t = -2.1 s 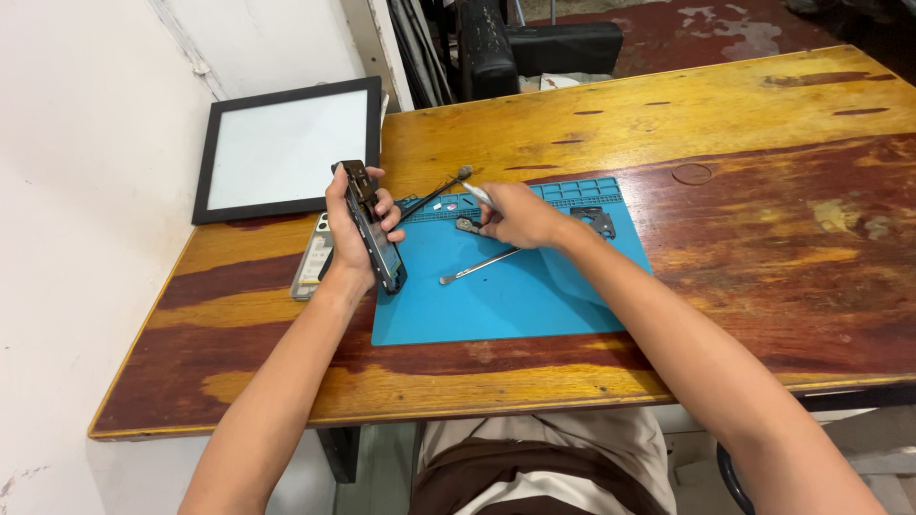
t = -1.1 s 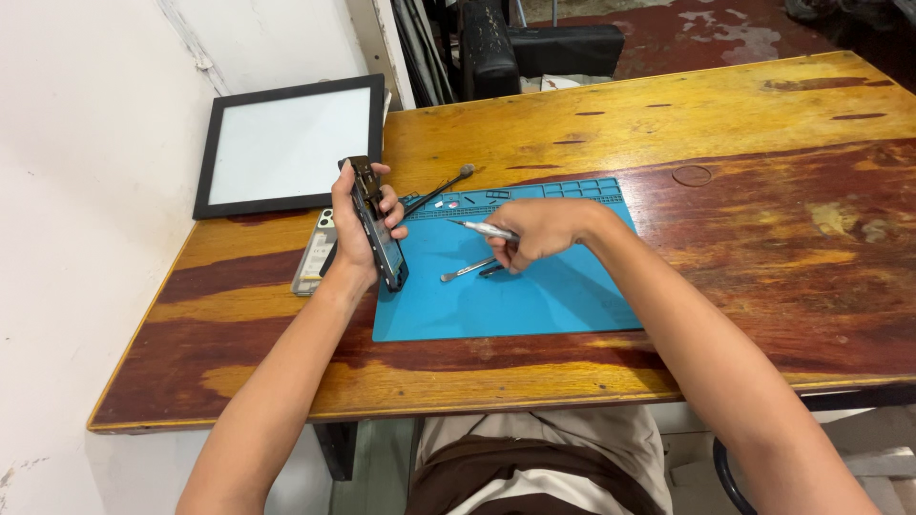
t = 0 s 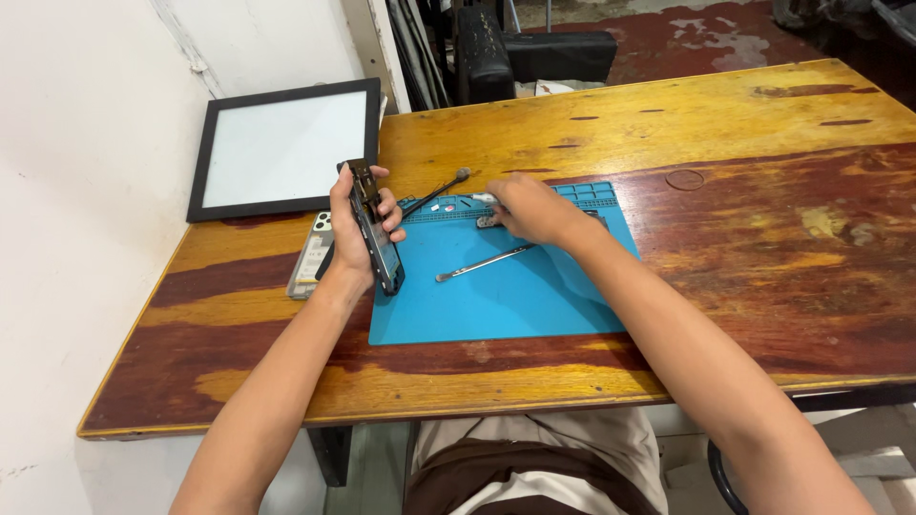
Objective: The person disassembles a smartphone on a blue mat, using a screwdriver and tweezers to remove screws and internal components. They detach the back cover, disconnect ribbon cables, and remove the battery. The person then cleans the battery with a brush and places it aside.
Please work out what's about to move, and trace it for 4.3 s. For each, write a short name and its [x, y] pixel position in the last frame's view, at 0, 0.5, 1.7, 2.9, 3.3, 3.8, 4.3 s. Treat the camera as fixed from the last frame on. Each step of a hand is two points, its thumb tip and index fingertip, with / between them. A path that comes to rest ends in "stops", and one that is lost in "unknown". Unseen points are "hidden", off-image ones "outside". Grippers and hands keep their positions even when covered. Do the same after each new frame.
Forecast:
opened smartphone body: [371, 229] [379, 227] [399, 232] [416, 250] stops
black phone midframe: [376, 227] [380, 224] [468, 145] [581, 218] stops
silver screwdriver: [488, 199] [436, 262] [530, 168] [600, 165] [500, 229] [574, 167] [583, 196]
white and yellow phone battery: hidden [392, 240] [405, 239] [415, 258] stops
left hand: [342, 171]/[386, 177] [318, 181]/[386, 171] [337, 183]/[401, 167] [402, 186]/[438, 205] [440, 210]/[435, 209] [443, 219]/[439, 211] [436, 215]/[434, 207]
right hand: [495, 211]/[494, 204] [400, 282]/[425, 228] [516, 142]/[508, 173] [579, 199]/[586, 196] [488, 245]/[496, 231] [564, 171]/[567, 165] [583, 205]/[577, 184]

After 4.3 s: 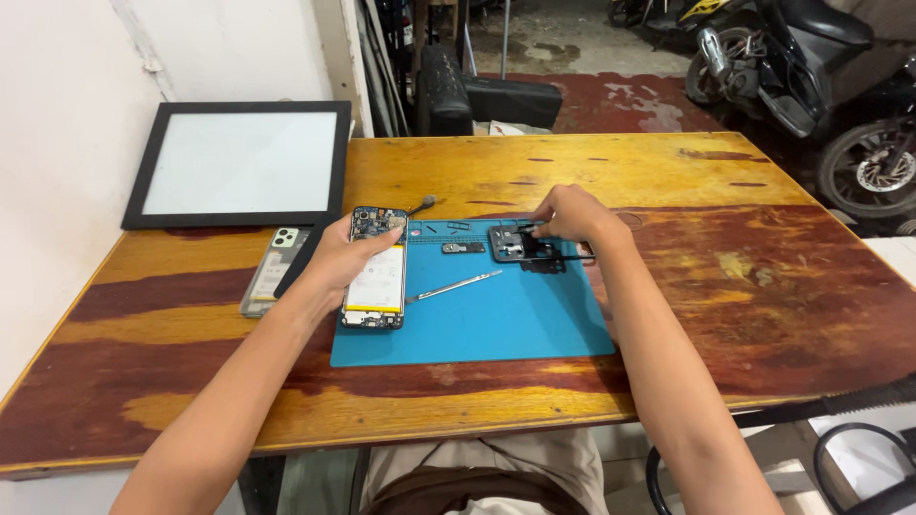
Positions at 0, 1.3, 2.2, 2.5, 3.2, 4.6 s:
opened smartphone body: [375, 269] [393, 298] [407, 328] [409, 314] stops
silver screwdriver: [537, 225] [562, 222] [562, 222] [562, 222] [562, 222] hidden
flat metal pry tool: [455, 285] hidden [456, 253] [466, 280] [457, 225] [473, 255]
white and yellow phone battery: [375, 279] [383, 306] [393, 328] [399, 315] stops
left hand: [398, 233]/[396, 225] [420, 305]/[423, 259] [419, 362]/[440, 293] [423, 337]/[436, 280] [436, 282]/[445, 261] [433, 294]/[450, 286]
right hand: [535, 233]/[529, 213] [468, 281]/[467, 266] [469, 253]/[484, 254] [475, 281]/[485, 280] [460, 222]/[450, 238] [481, 230]/[476, 245]

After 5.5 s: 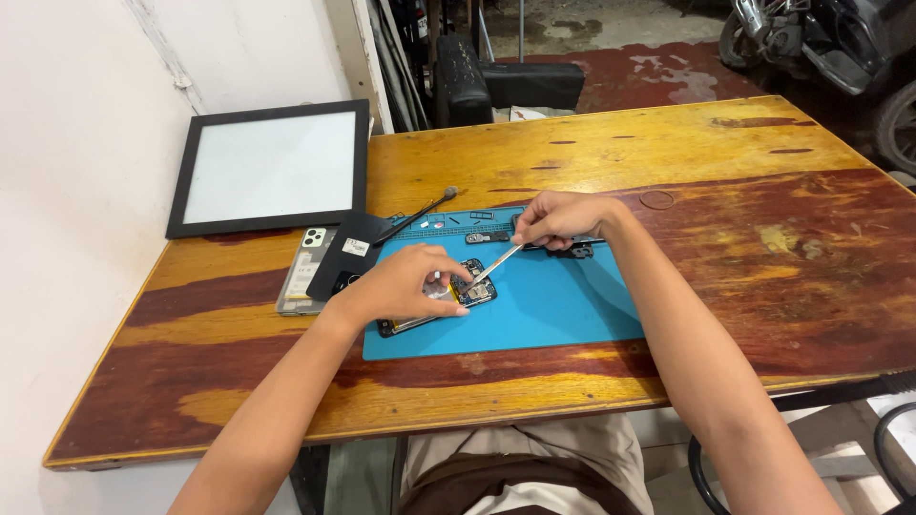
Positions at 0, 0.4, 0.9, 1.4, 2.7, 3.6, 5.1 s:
opened smartphone body: [437, 300] [435, 300] [434, 299] [434, 301] [431, 301] [429, 297] [432, 279]
flat metal pry tool: [507, 255] [509, 254] [504, 256] [509, 245] [527, 242] [523, 246] [481, 236]
black cleaning brush: [415, 216] [415, 216] [415, 216] [415, 216] [415, 216] [411, 217] [568, 101]
white and yellow phone battery: [428, 300] [427, 299] [427, 298] [427, 300] [422, 302] [417, 299] [422, 281]
left hand: [464, 317]/[467, 285] [465, 316]/[477, 281] [464, 315]/[476, 279] [461, 316]/[465, 275] [455, 322]/[449, 293] [405, 234]/[392, 220] [464, 246]/[461, 239]
right hand: [516, 244]/[527, 250] [518, 247]/[526, 255] [515, 244]/[521, 252] [514, 236]/[519, 248] [540, 230]/[549, 240] [532, 230]/[537, 233] [555, 103]/[571, 89]

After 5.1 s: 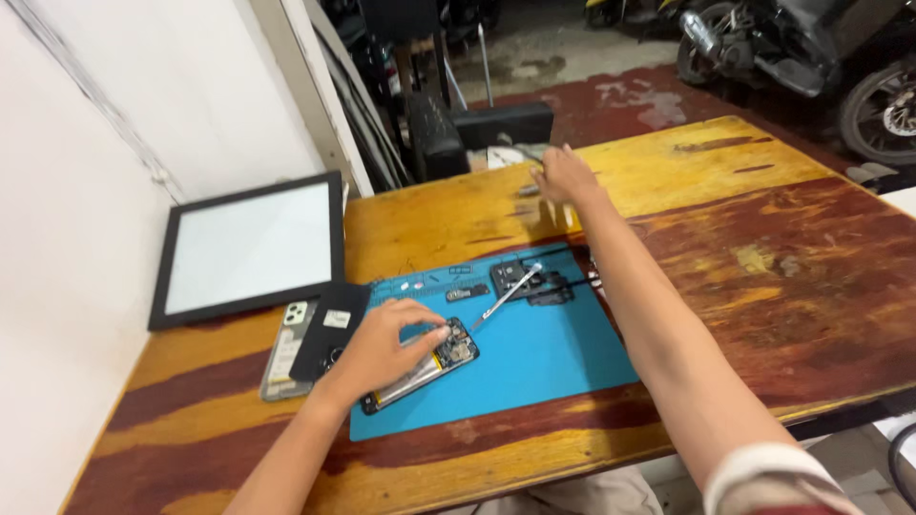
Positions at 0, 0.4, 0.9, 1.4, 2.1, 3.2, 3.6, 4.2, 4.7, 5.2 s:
opened smartphone body: [418, 368] [423, 331] [407, 350] [374, 377] [392, 386] [382, 389] stops
silver screwdriver: hidden hidden hidden hidden [492, 347] [502, 331] stops
black cleaning brush: [538, 159] [541, 92] [513, 111] [441, 256] [463, 331] [428, 392] [442, 382] [429, 388] stops
white and yellow phone battery: [408, 372] [412, 341] [397, 358] [365, 376] [383, 386] [372, 392] stops
left hand: [446, 332]/[443, 322] [458, 311]/[454, 296] [445, 327]/[440, 312] [405, 378]/[404, 335] [405, 420]/[405, 350] [397, 416]/[384, 373] [397, 415]/[383, 374] [397, 417]/[381, 374] [397, 419]/[401, 363] [399, 418]/[390, 366]
right hand: [525, 162]/[539, 146] [558, 131]/[554, 109] [540, 141]/[534, 128] [469, 274]/[471, 263] [467, 324]/[487, 325] [472, 419]/[433, 380] [472, 392]/[449, 376] [468, 417]/[433, 370] [469, 409]/[439, 379] [462, 406]/[439, 368]

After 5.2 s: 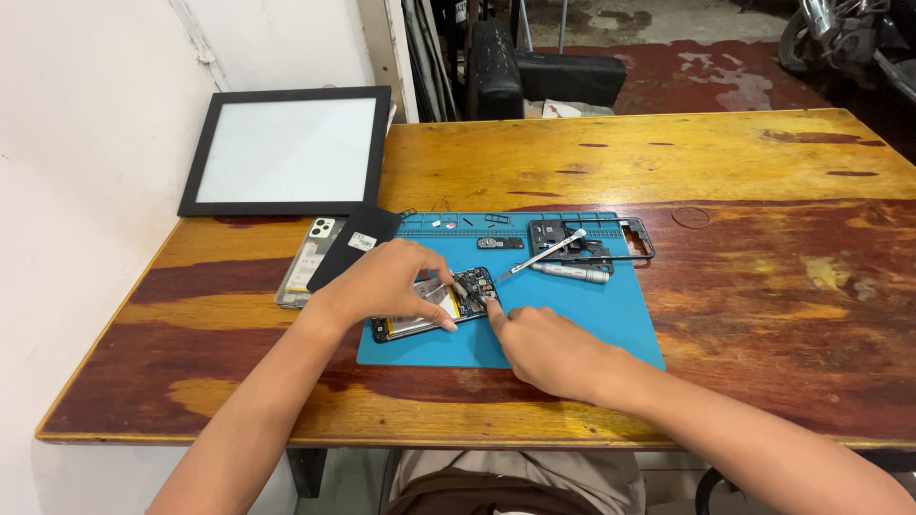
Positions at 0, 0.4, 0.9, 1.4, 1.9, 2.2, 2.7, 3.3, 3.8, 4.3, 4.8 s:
black cleaning brush: [490, 310] [501, 317] [497, 316] [493, 304] [489, 314] [508, 318] [516, 309] [502, 314] [500, 311] [516, 270] [520, 253]
left hand: [451, 336]/[446, 286] [449, 334]/[422, 299] [447, 335]/[413, 303] [448, 334]/[410, 306] [448, 334]/[408, 303] [449, 338]/[462, 279] [448, 335]/[446, 285] [449, 336]/[445, 285] [448, 338]/[456, 267] [449, 337]/[457, 261] [451, 335]/[459, 271]
right hand: [514, 338]/[494, 298] [523, 334]/[505, 311] [524, 340]/[504, 302] [512, 328]/[497, 286] [517, 336]/[489, 305] [529, 329]/[498, 304] [528, 323]/[493, 298] [509, 329]/[483, 300] [514, 329]/[484, 305] [527, 282]/[504, 254] [531, 262]/[517, 236]

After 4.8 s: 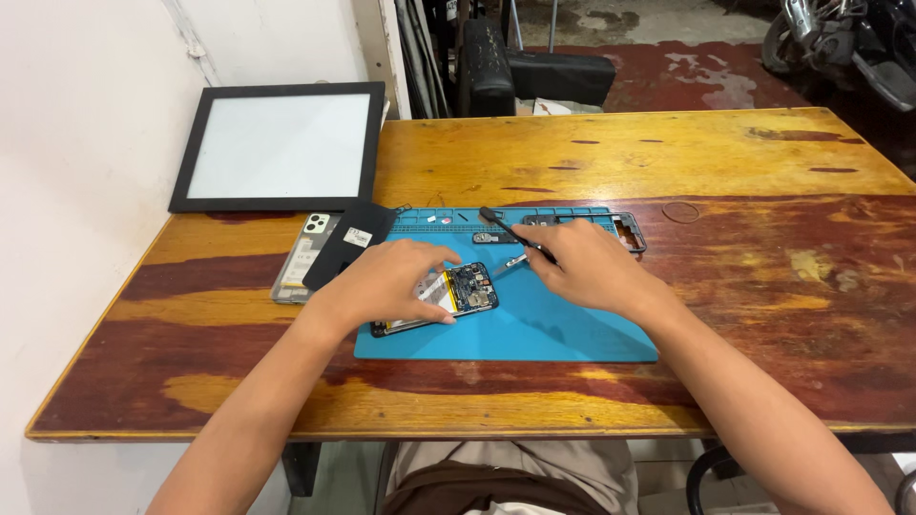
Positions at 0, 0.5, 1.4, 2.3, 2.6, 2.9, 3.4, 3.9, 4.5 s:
flat metal pry tool: [522, 259] [522, 259] [522, 259] [522, 259] [492, 272] [468, 256] [415, 221] [362, 275] [404, 284]
black cleaning brush: [524, 239] [524, 241] [531, 239] [544, 232] [521, 255] [497, 272] stops
white and yellow phone battery: [425, 300] [430, 298] [433, 300] [400, 280] [406, 286] [416, 286] stops
left hand: [449, 327]/[457, 263] [462, 320]/[466, 301] [462, 294]/[456, 282] [366, 190]/[407, 214] [385, 194]/[428, 218] [429, 225]/[460, 235] [396, 204]/[443, 256] stops
right hand: [528, 254]/[515, 229] [529, 255]/[514, 230] [528, 252]/[517, 227] [561, 237]/[548, 224] [530, 264]/[519, 241] [518, 266]/[513, 259] [517, 182]/[520, 180] [461, 236]/[472, 213] [459, 252]/[460, 237]

